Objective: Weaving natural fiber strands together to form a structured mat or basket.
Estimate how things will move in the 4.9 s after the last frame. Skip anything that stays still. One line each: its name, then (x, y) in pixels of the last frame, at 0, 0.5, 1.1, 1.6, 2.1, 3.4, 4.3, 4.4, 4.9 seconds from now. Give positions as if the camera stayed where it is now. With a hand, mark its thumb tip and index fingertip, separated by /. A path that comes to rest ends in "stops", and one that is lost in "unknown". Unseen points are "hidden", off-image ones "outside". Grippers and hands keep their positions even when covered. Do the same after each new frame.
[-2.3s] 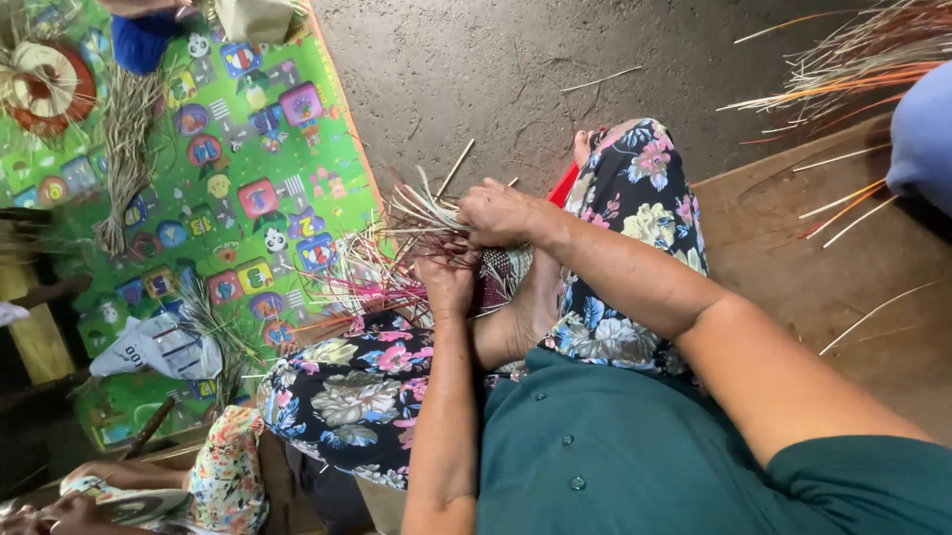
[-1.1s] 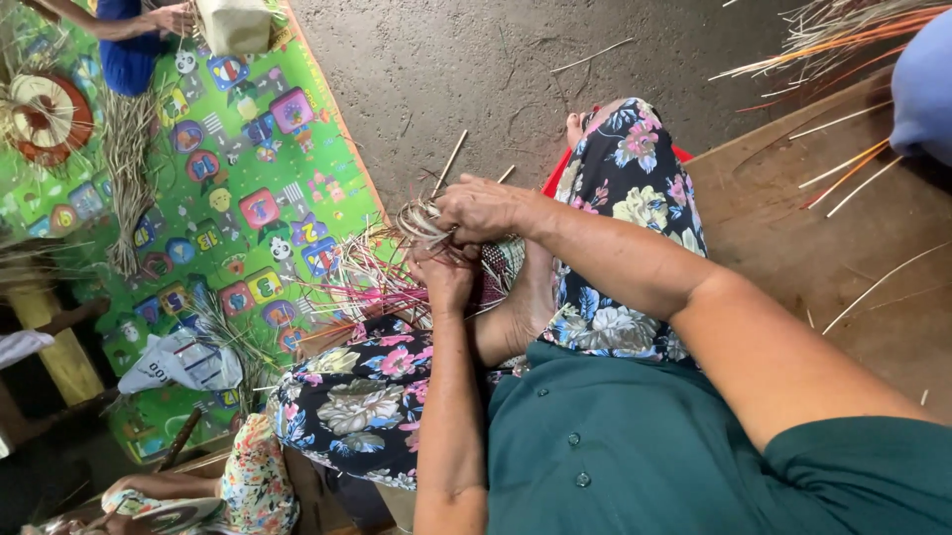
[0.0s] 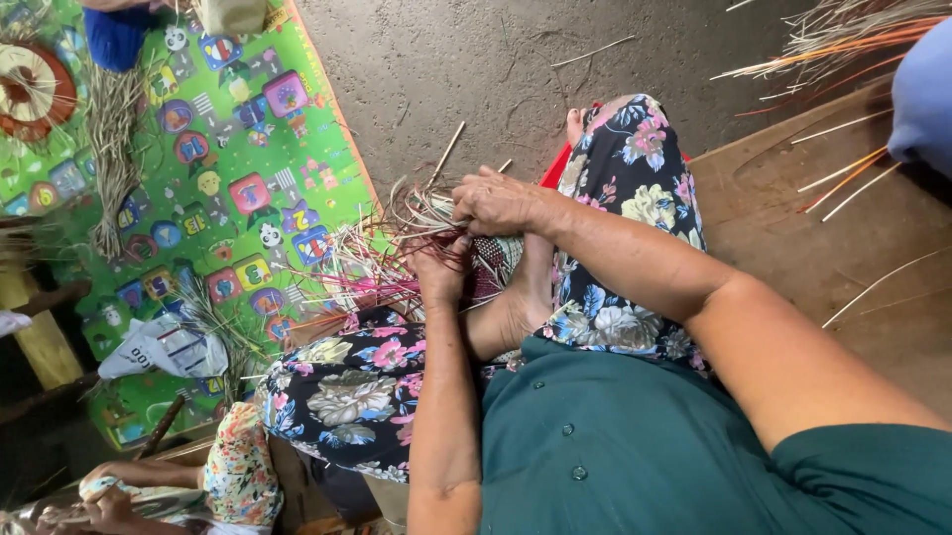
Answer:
left hand: (474, 243)/(456, 235) (478, 240)/(448, 231) (467, 242)/(444, 244) (470, 235)/(437, 229) (465, 231)/(460, 232) (462, 229)/(461, 233) (468, 236)/(450, 245) (468, 234)/(447, 242) (461, 241)/(457, 248)
right hand: (471, 233)/(462, 228) (469, 234)/(469, 228) (477, 232)/(469, 230) (460, 221)/(468, 214) (475, 227)/(471, 223) (464, 227)/(461, 220) (469, 221)/(472, 220) (469, 224)/(469, 222) (452, 217)/(454, 210)

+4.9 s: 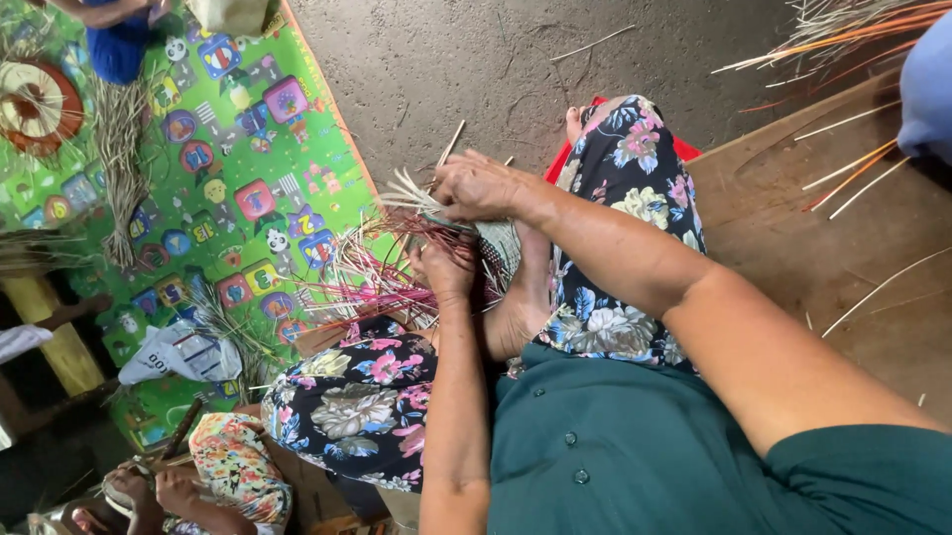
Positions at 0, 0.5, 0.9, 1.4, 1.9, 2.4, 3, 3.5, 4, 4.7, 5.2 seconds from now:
left hand: (464, 242)/(460, 249) (468, 242)/(458, 258) (463, 230)/(443, 244) (461, 242)/(459, 252) (461, 241)/(457, 244) (464, 245)/(466, 245) (469, 231)/(465, 239) (463, 235)/(464, 238) (469, 225)/(463, 233) (454, 223)/(434, 239) (480, 218)/(466, 201)
right hand: (454, 219)/(455, 212) (466, 216)/(464, 213) (473, 228)/(462, 221) (486, 222)/(468, 220) (461, 227)/(467, 219) (468, 211)/(462, 211) (474, 217)/(467, 212) (463, 223)/(461, 216) (452, 209)/(459, 204) (467, 215)/(465, 214) (460, 224)/(487, 215)

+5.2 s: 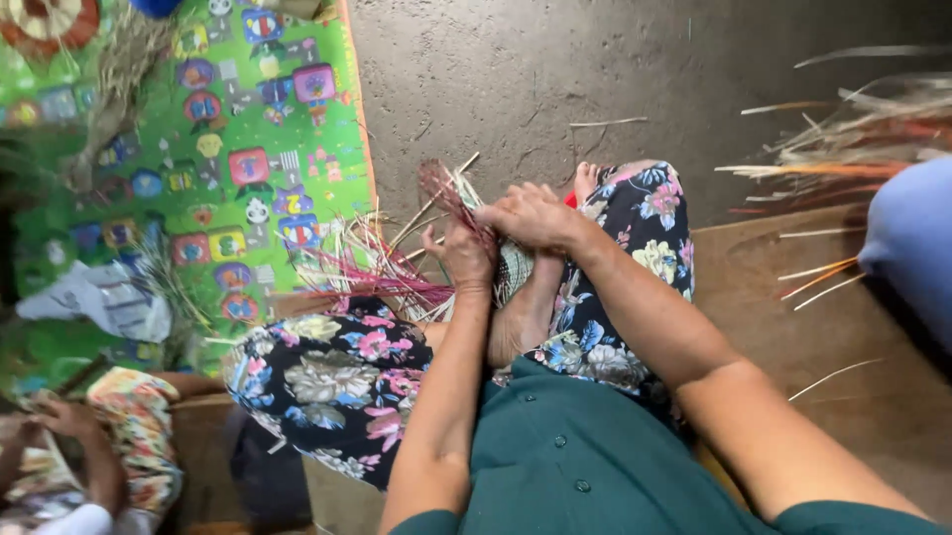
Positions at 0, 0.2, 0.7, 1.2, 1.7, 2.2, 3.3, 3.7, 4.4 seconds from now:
partly woven maroon and cream fiber piece: (491, 265) (500, 262) (499, 249) (461, 268) (464, 269) (464, 269) (467, 264) (475, 264) (485, 266)
left hand: (485, 228)/(477, 209) (493, 224)/(497, 217) (510, 213)/(505, 212) (430, 170)/(433, 182) (238, 229)/(237, 237) (249, 391)/(254, 385) (373, 342)/(375, 330) (452, 258)/(452, 259) (466, 266)/(466, 269)
right hand: (481, 220)/(502, 222) (478, 240)/(494, 222) (476, 211)/(471, 194) (533, 216)/(525, 120) (785, 482)/(758, 475) (493, 195)/(494, 191) (504, 231)/(509, 228) (505, 238)/(506, 241) (509, 232)/(509, 235)

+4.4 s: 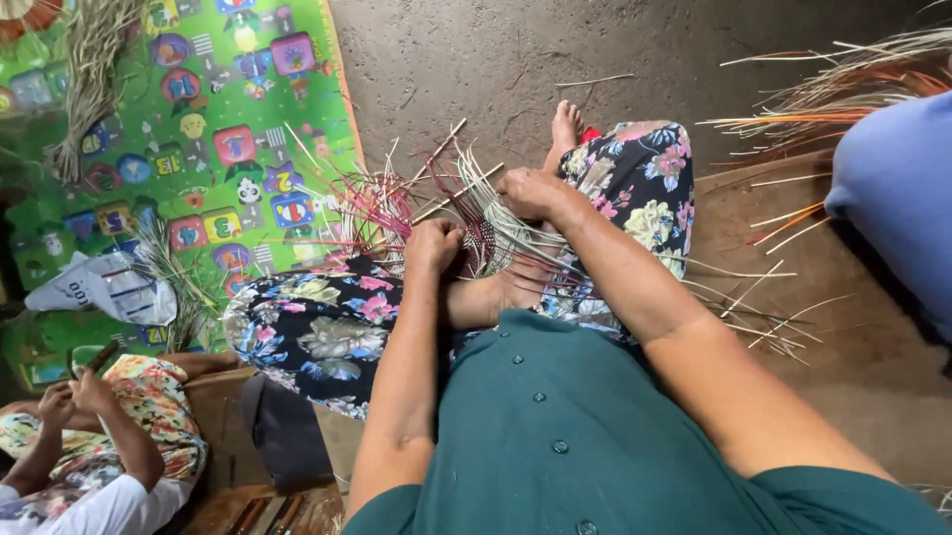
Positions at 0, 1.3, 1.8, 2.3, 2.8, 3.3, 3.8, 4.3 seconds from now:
left hand: (458, 235)/(458, 239) (481, 230)/(472, 227) (482, 229)/(477, 226) (492, 233)/(476, 232) (501, 212)/(478, 216) (293, 99)/(255, 97) (489, 194)/(488, 188) (461, 182)/(446, 177)
right hand: (502, 200)/(501, 203) (498, 227)/(496, 225) (491, 230)/(490, 225) (631, 335)/(610, 335) (750, 302)/(732, 293) (510, 203)/(501, 203) (502, 203)/(494, 202) (499, 199)/(490, 199)

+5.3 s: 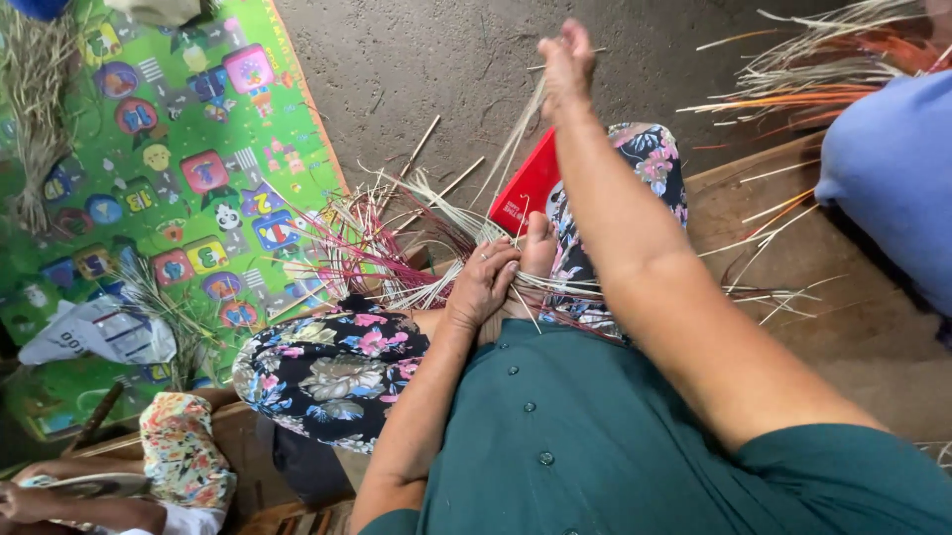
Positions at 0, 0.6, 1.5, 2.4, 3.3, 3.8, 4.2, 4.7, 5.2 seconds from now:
partly woven maroon and cream fiber piece: (461, 267) (474, 259) (482, 262) (484, 262) (484, 263) (474, 279) (490, 259) (487, 261) (471, 277)
left hand: (515, 266)/(520, 257) (492, 223)/(480, 220) (500, 229)/(489, 224) (496, 230)/(486, 223) (487, 227)/(467, 216) (505, 225)/(491, 231) (481, 220)/(472, 226) (503, 226)/(481, 221) (496, 226)/(481, 213)
right hand: (548, 46)/(565, 25) (484, 215)/(487, 219) (499, 205)/(483, 199) (495, 224)/(494, 222) (505, 156)/(505, 161) (443, 268)/(442, 266) (492, 210)/(505, 216) (558, 95)/(550, 100) (433, 282)/(422, 276)

